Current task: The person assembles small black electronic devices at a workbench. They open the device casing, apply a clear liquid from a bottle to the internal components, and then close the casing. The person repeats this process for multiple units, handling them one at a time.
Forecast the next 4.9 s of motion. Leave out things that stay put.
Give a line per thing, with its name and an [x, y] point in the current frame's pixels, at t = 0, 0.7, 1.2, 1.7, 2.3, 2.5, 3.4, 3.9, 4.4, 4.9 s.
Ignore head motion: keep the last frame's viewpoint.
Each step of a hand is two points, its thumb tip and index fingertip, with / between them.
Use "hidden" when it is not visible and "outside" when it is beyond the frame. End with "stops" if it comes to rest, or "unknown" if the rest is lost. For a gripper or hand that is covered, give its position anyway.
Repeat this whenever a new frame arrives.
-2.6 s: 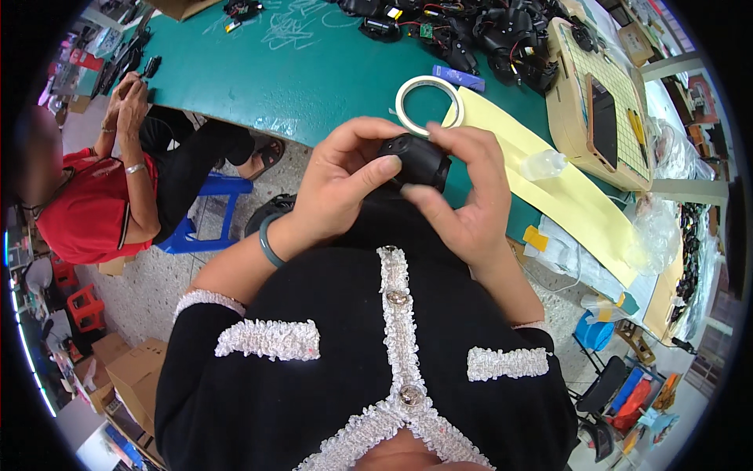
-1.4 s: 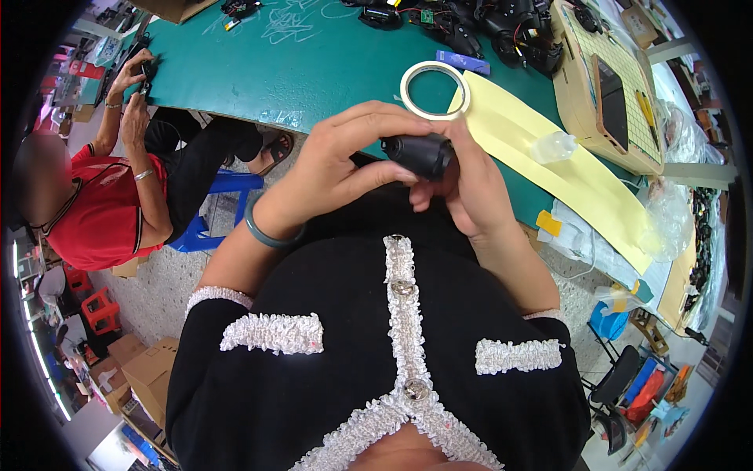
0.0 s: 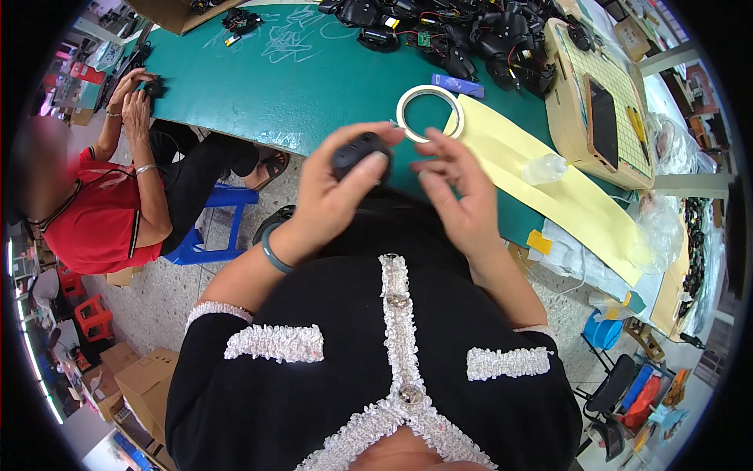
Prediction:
black oval device casing: [360, 158] [367, 155] [371, 155] [366, 155] [373, 188] [375, 194] [373, 154] [369, 153] [370, 162] [366, 160]
roll of white tape: [429, 114] [427, 164] [427, 169] [427, 170] [429, 178] [431, 184] [419, 159] [443, 153] [433, 153] [422, 163]
left hand: [375, 156]/[384, 125] [365, 132]/[379, 138] [368, 138]/[378, 135] [387, 160]/[373, 138] [383, 197]/[388, 170] [382, 208]/[388, 180] [394, 177]/[383, 119] [388, 177]/[374, 125] [383, 172]/[384, 134] [379, 169]/[374, 136]
right hand: [425, 174]/[436, 134] [442, 184]/[441, 174] [430, 183]/[435, 176] [426, 187]/[435, 178] [412, 188]/[409, 177] [406, 193]/[406, 185] [393, 174]/[392, 165] [424, 171]/[422, 159] [413, 175]/[418, 170] [402, 173]/[407, 166]

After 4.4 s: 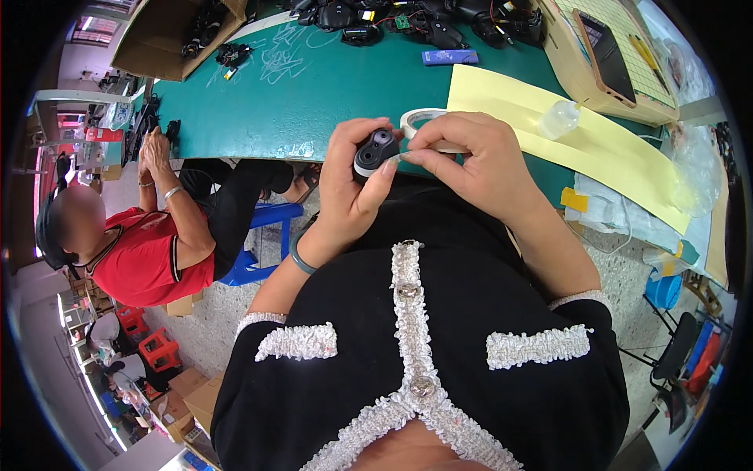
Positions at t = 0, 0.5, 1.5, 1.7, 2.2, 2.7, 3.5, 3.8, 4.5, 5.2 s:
black oval device casing: [375, 153] [372, 152] [386, 162] [385, 144] [376, 142] [379, 148] [389, 155] [386, 162] stops
roll of white tape: [429, 130] [425, 142] [428, 149] [432, 145] [419, 124] hidden hidden [432, 154] [431, 158] [476, 50]
left hand: [390, 160]/[382, 124] [387, 158]/[375, 127] [380, 165]/[381, 116] [370, 144]/[367, 114] [404, 174]/[379, 116] [402, 174]/[375, 128] [394, 174]/[391, 123] [390, 178]/[392, 133] [394, 175]/[396, 140] [387, 167]/[395, 134]
right hand: [417, 156]/[423, 150] [409, 157]/[413, 149] [422, 167]/[414, 158] [417, 153]/[412, 144] [402, 157]/[401, 145] [426, 163]/[427, 154] [422, 156]/[423, 147] [425, 162]/[422, 152] [421, 164]/[424, 157] [469, 46]/[472, 45]

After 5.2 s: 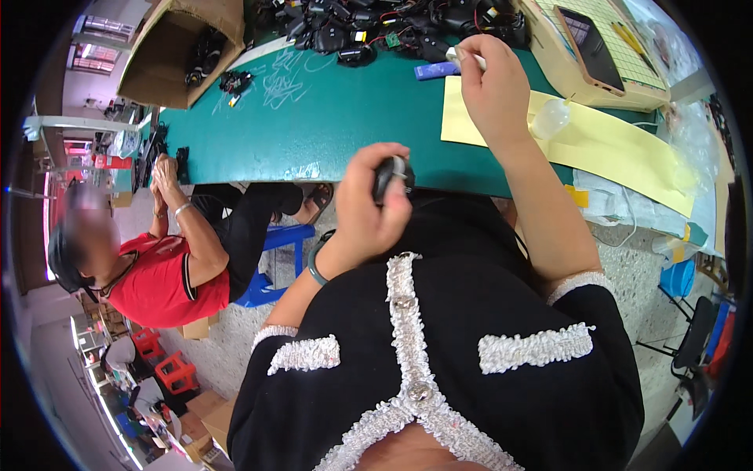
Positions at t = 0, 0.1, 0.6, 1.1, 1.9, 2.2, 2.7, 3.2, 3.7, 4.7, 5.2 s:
black oval device casing: [392, 179] [372, 163] [349, 154] [264, 112] [207, 45] hidden hidden hidden hidden hidden hidden
roll of white tape: [466, 59] [455, 76] [448, 104] stops
open black device with circuit board and battery: [235, 84] [235, 84] [235, 84] [235, 84] [235, 84] [235, 84] [235, 84] [235, 84] [235, 84] [222, 131] [370, 122]
black device with loose wires: hidden hidden hidden hidden [293, 30] [293, 30] [290, 22] [401, 121] [371, 86] [266, 65] [269, 66]
left hand: [390, 181]/[394, 148] [362, 156]/[373, 128] [332, 128]/[351, 118] [240, 103]/[253, 84] [188, 40]/[191, 41] [274, 32]/[273, 25] [276, 2]/[287, 7] [356, 87]/[401, 98] [342, 82]/[359, 91] [226, 134]/[227, 127] [381, 154]/[377, 132]
right hand: [458, 56]/[461, 54] [438, 72]/[441, 61] [431, 147]/[426, 105] [474, 180]/[467, 149] [491, 196]/[490, 171] [488, 196]/[488, 173] [473, 172]/[473, 159] [413, 164]/[422, 94] [379, 73]/[378, 73] [266, 75]/[272, 47] [365, 109]/[368, 96]

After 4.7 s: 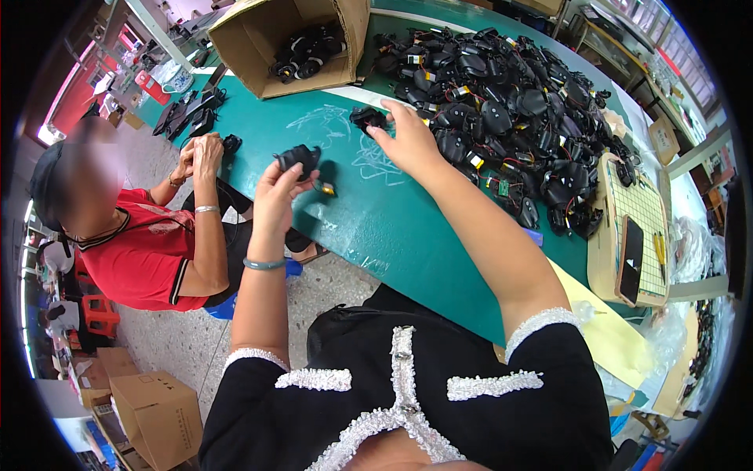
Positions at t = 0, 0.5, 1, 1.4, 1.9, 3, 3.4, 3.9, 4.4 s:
open cardboard box: [292, 45] [292, 45] [292, 45] [292, 45] [292, 45] [285, 32] outside [656, 403] hidden
open black device with circuit board and battery: [299, 162] [451, 252] [443, 259] stops
left hand: [298, 167]/[301, 157] [444, 283]/[452, 264] [425, 262]/[445, 231] [438, 265]/[441, 238] [360, 163]/[347, 145] [269, 88]/[286, 86] [279, 94]/[272, 72] [78, 246]/[96, 165] outside/[611, 468]
right hand: [366, 131]/[384, 104] [447, 232]/[448, 215] [441, 267]/[448, 236] [450, 293]/[463, 263] [452, 270]/[467, 223] [362, 1]/outside outside unknown

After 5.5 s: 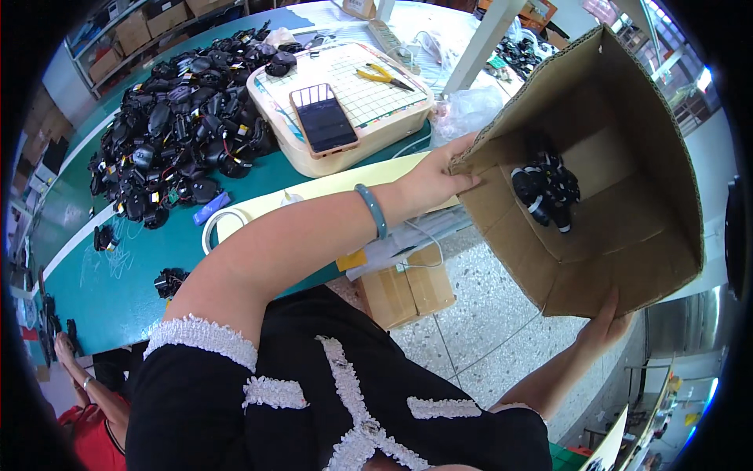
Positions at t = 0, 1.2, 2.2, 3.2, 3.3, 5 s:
open cardboard box: [579, 183] [528, 164] stops
open black device with circuit board and battery: [172, 283] [172, 283] [183, 287] [188, 293] stops
left hand: [484, 181]/[492, 141] [210, 275]/[212, 245] [195, 311]/[160, 285] [182, 314]/[165, 293] [182, 314]/[164, 292] [198, 299]/[178, 280]
right hand: [618, 287]/[628, 275] [519, 238]/[532, 230] [224, 304]/[214, 286] [234, 309]/[228, 291] [235, 310]/[229, 291] [215, 300]/[211, 286]

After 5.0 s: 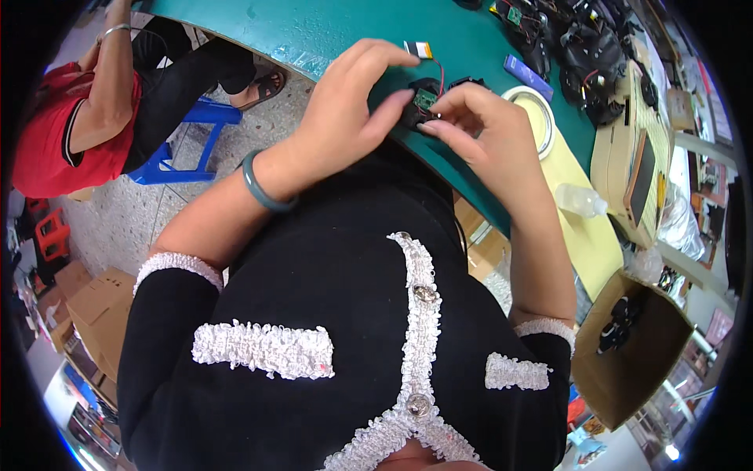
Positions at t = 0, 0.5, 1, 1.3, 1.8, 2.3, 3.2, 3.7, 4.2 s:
open black device with circuit board and battery: [431, 100] [427, 86] [426, 80] [428, 81] [443, 88] [454, 82] [480, 83] [436, 90] [447, 99]
left hand: [404, 98]/[420, 61] [396, 96]/[422, 55] [393, 115]/[401, 60] [397, 102]/[409, 54] [415, 87]/[420, 52] [435, 61]/[445, 44] [453, 97]/[446, 29] [389, 98]/[430, 68] [409, 113]/[430, 107]
right hand: [429, 128]/[441, 113] [454, 117]/[455, 97] [447, 116]/[456, 90] [443, 123]/[450, 91] [428, 131]/[446, 102] [431, 113]/[457, 91] [477, 76]/[490, 46] [444, 98]/[463, 93] [455, 95]/[455, 79]

